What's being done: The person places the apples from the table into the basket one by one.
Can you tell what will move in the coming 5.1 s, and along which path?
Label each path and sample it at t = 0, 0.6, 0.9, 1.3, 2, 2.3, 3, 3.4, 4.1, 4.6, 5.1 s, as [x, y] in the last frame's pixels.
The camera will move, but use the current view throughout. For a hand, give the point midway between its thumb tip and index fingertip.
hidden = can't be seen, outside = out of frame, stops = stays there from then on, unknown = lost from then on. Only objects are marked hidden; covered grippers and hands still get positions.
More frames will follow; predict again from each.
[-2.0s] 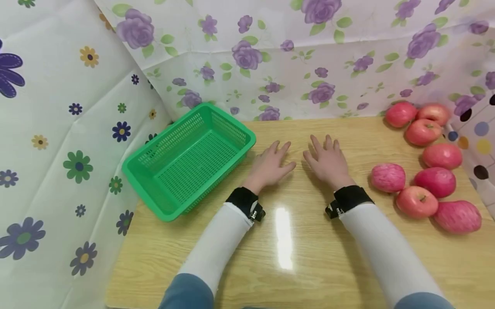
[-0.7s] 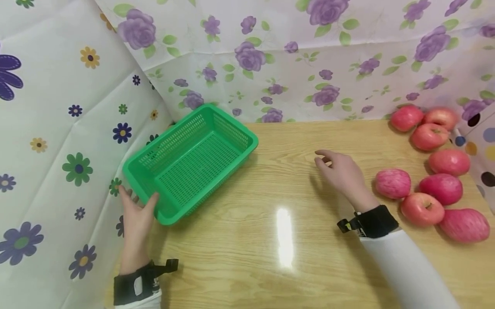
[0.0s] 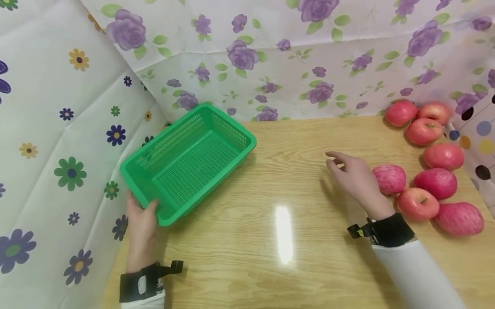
green plastic basket: [189, 164] [221, 160] [239, 156] [258, 155] [277, 156] [280, 157] stops
round red-orange apple: [418, 204] [418, 204] [418, 204] [418, 204] [418, 204] [418, 200] [416, 200] [415, 200] [420, 195] [394, 166] [347, 145]
left hand: [146, 190] [165, 174] [180, 164] [196, 155] [213, 149] stops
right hand: [321, 156] [352, 157] [368, 159] [386, 161] [401, 186] [396, 194] [395, 197] [395, 197] [401, 193] [374, 164] [333, 145]

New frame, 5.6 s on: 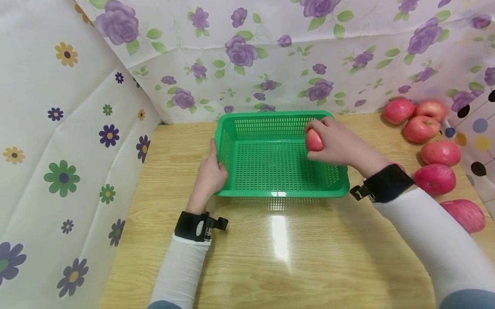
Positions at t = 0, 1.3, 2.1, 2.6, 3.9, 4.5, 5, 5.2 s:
round red-orange apple: [316, 141] [306, 144] [306, 144] stops
streaked deep pink apple: [473, 215] [473, 215] [473, 215] [473, 215] [473, 215] [473, 215] [462, 213] [464, 216]
right hand: [303, 144] [293, 148] [292, 147] [289, 145] [405, 159] [446, 197] [441, 204] [441, 205]

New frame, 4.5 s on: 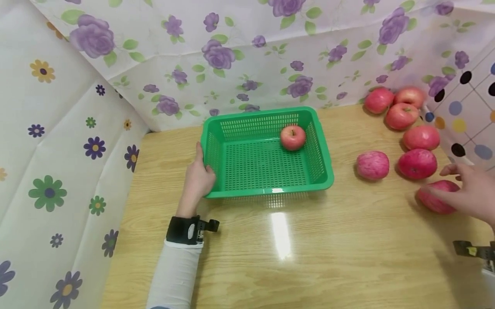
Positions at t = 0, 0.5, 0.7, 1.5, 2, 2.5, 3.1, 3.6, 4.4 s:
streaked deep pink apple: [438, 197] [433, 195] [435, 198] [441, 208] [443, 209] [441, 206] [425, 200] [395, 187] [349, 166]
right hand: [425, 181] [422, 188] [422, 190] [422, 199] [425, 200] [422, 197] [404, 188] [376, 175] [330, 158]

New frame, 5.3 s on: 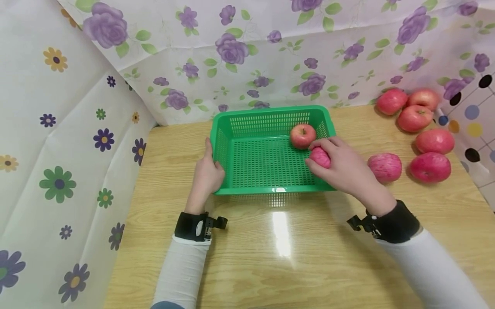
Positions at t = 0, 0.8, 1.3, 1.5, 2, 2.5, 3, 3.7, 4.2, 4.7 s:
streaked deep pink apple: [322, 160] [307, 166] [306, 170] [306, 170] [306, 172] [308, 171] stops
right hand: [305, 156] [290, 162] [288, 169] [288, 171] [289, 174] [288, 171] [288, 166] [294, 158] [302, 145] [366, 126]

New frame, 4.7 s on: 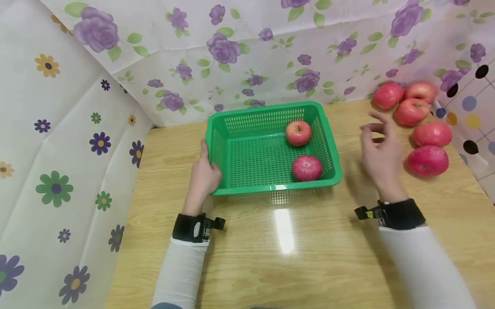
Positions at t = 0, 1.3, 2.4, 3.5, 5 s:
streaked pale pink apple: hidden [376, 162] [376, 164] [376, 147] [280, 149]
right hand: [360, 121] [361, 156] [363, 155] [365, 138] [268, 155]

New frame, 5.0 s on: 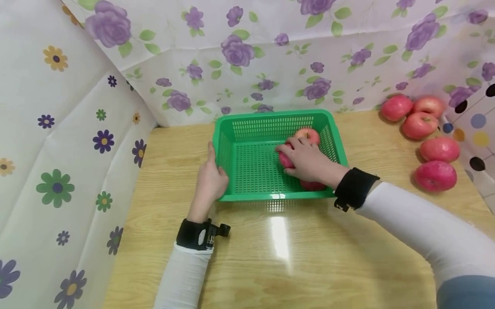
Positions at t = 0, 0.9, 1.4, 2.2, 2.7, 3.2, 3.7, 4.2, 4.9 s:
right hand: [276, 161] [275, 162] [276, 161] [289, 152] [318, 141] [360, 139] [408, 147] [427, 167] [417, 173]

